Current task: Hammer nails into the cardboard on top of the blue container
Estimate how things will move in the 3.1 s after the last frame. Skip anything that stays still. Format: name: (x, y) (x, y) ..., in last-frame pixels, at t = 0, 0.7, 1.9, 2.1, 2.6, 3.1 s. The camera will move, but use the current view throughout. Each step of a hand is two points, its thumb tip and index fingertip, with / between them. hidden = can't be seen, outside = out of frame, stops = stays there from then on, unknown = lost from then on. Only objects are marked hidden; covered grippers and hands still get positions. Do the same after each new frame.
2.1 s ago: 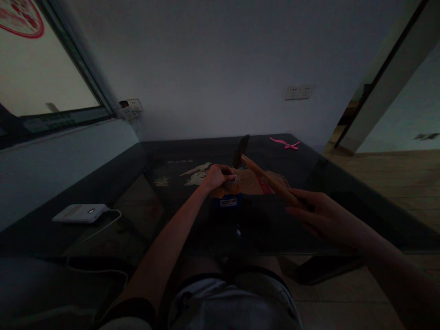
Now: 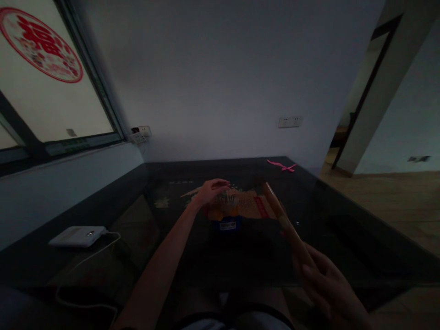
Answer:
hammer with wooden handle: (284, 220) (273, 255) (275, 262) (276, 260) (276, 259) (295, 260)
left hand: (226, 189)/(227, 186) (215, 201)/(216, 198) (219, 200)/(219, 200) (219, 200)/(218, 200) (219, 201)/(219, 201) (212, 212)/(202, 187)
right hand: (297, 263)/(287, 242) outside/(271, 290) (287, 320)/(278, 291) (285, 318)/(277, 289) (287, 313)/(279, 288) (291, 308)/(287, 277)

